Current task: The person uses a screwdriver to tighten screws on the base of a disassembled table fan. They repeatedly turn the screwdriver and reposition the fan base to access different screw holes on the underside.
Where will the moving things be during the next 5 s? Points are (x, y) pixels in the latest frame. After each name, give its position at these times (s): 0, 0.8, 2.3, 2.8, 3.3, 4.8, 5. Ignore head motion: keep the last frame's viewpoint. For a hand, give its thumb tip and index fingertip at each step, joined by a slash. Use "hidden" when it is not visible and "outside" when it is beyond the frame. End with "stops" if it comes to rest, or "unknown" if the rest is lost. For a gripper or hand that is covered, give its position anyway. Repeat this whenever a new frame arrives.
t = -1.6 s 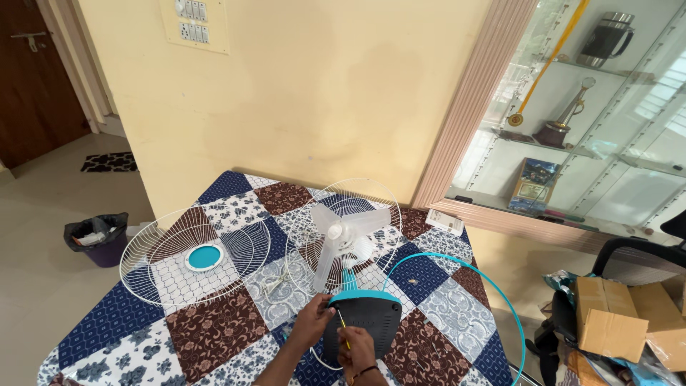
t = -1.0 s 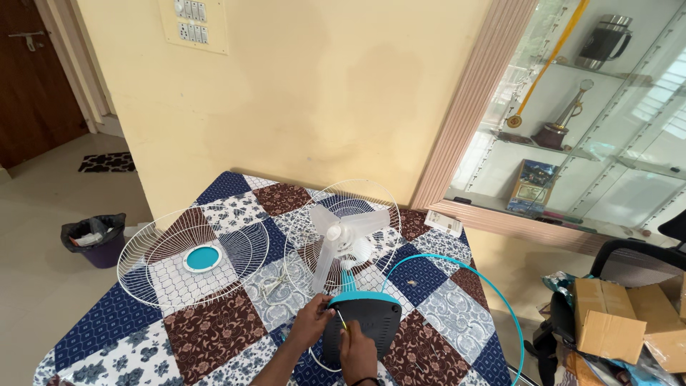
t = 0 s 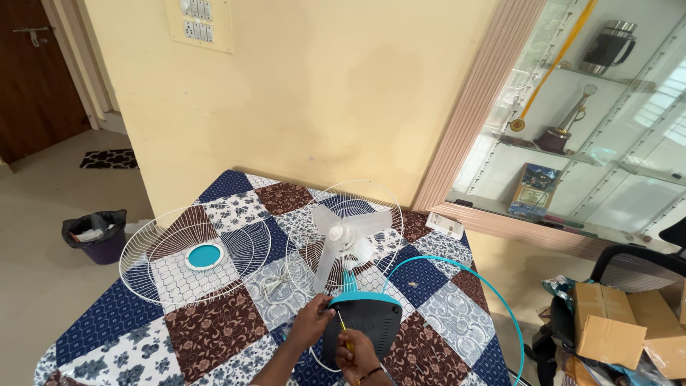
left hand: (335, 311)/(334, 302) (337, 315)/(336, 301) (339, 315)/(337, 294) (340, 314)/(336, 300) (337, 314)/(334, 300) (334, 316)/(347, 292) (337, 316)/(348, 290)

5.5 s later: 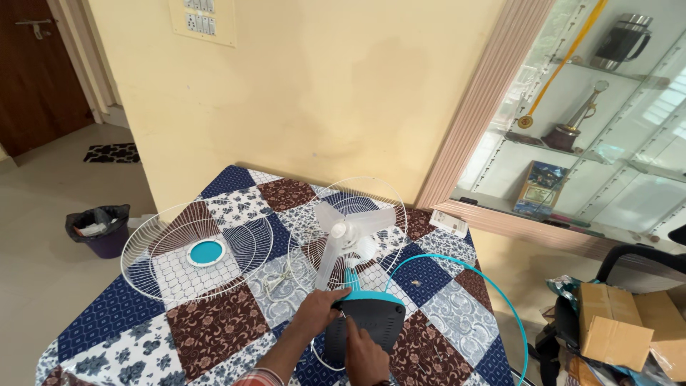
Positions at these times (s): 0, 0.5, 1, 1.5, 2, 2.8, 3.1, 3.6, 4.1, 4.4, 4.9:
yellow-handled screwdriver: (347, 324) (346, 324) (350, 329) (349, 326) (367, 336) (361, 337) (362, 337) (354, 329) (353, 328) (349, 327) (350, 333)
left hand: (339, 314)/(348, 288) (338, 314)/(349, 289) (339, 312)/(349, 287) (343, 315)/(353, 289) (347, 318)/(355, 291) (352, 320)/(360, 294) (350, 319)/(358, 295) stops
right hand: (352, 343)/(352, 320) (347, 336)/(350, 322) (357, 327)/(345, 321) (352, 342)/(351, 321) (367, 342)/(369, 337) (361, 346)/(360, 328) (362, 346)/(360, 326) (355, 351)/(355, 324) (353, 346)/(355, 321) (350, 342)/(352, 322) (360, 332)/(346, 323)

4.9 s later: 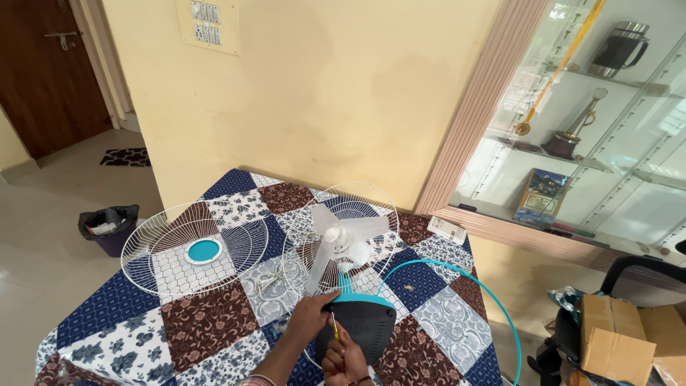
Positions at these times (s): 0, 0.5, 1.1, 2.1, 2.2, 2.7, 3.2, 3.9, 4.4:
right hand: (346, 330)/(332, 321) (340, 334)/(343, 329) (344, 340)/(344, 326) (347, 333)/(337, 333) (348, 337)/(338, 332) (343, 343)/(345, 320) (341, 343)/(342, 323) (341, 337)/(341, 323) (336, 332)/(339, 325)

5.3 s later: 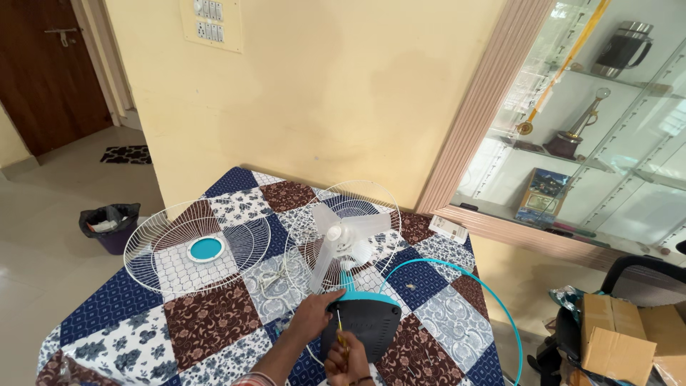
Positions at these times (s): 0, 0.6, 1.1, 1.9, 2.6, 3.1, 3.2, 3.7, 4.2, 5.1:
left hand: (331, 314)/(344, 286) (335, 310)/(338, 295) (332, 309)/(334, 298) (333, 314)/(335, 297) (328, 313)/(330, 296) (328, 315)/(329, 300) (329, 315)/(329, 300) (328, 316)/(328, 303) (328, 314)/(332, 299) (336, 313)/(342, 295)
right hand: (341, 329)/(343, 343) (342, 330)/(348, 336) (339, 317)/(334, 330) (339, 326)/(344, 327) (334, 327)/(337, 331) (341, 324)/(326, 328) (341, 323)/(330, 330) (342, 332)/(346, 326) (338, 329)/(340, 330) (340, 330)/(342, 337)

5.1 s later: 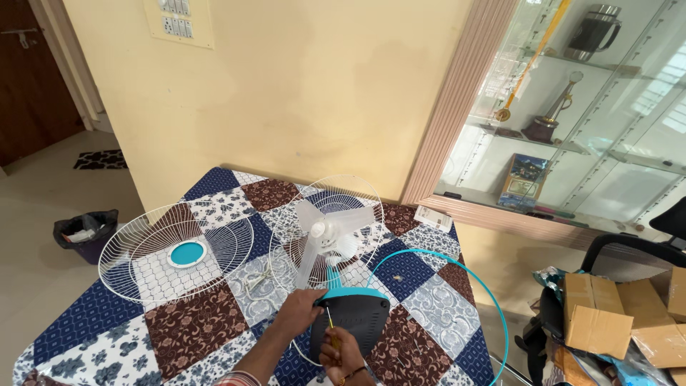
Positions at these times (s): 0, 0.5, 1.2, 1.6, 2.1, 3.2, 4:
left hand: (323, 310)/(328, 292) (321, 309)/(320, 301) (314, 307)/(312, 303) (315, 309)/(315, 298) stops
right hand: (329, 326)/(331, 333) (331, 331)/(335, 328) (324, 314)/(316, 325) (325, 322)/(327, 333) (329, 332)/(332, 317) (333, 330)/(336, 320) (337, 321)/(321, 324)

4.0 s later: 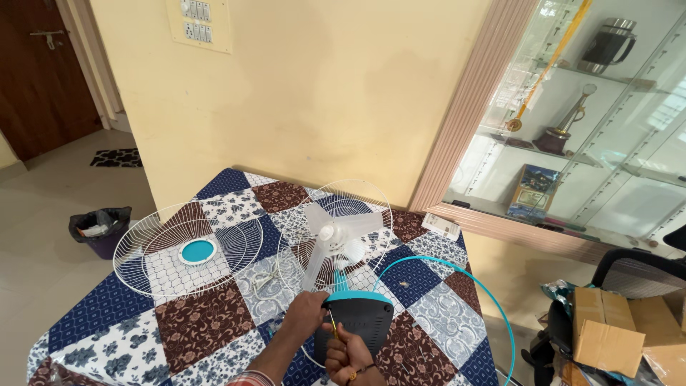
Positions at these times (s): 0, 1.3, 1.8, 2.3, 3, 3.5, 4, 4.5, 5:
yellow-handled screwdriver: (336, 330) outside outside (425, 381) (431, 385) outside (427, 381) (428, 384) outside
left hand: (328, 308)/(326, 303) (357, 377)/(348, 363) (388, 380)/(387, 375) outside/(345, 381) outside outside outside/(410, 384) (412, 381)/(415, 380) (434, 359)/(441, 343)
right hand: (342, 324)/(327, 327) outside outside (433, 385)/(436, 376) outside outside outside outside/(447, 385) (467, 383)/(460, 376)

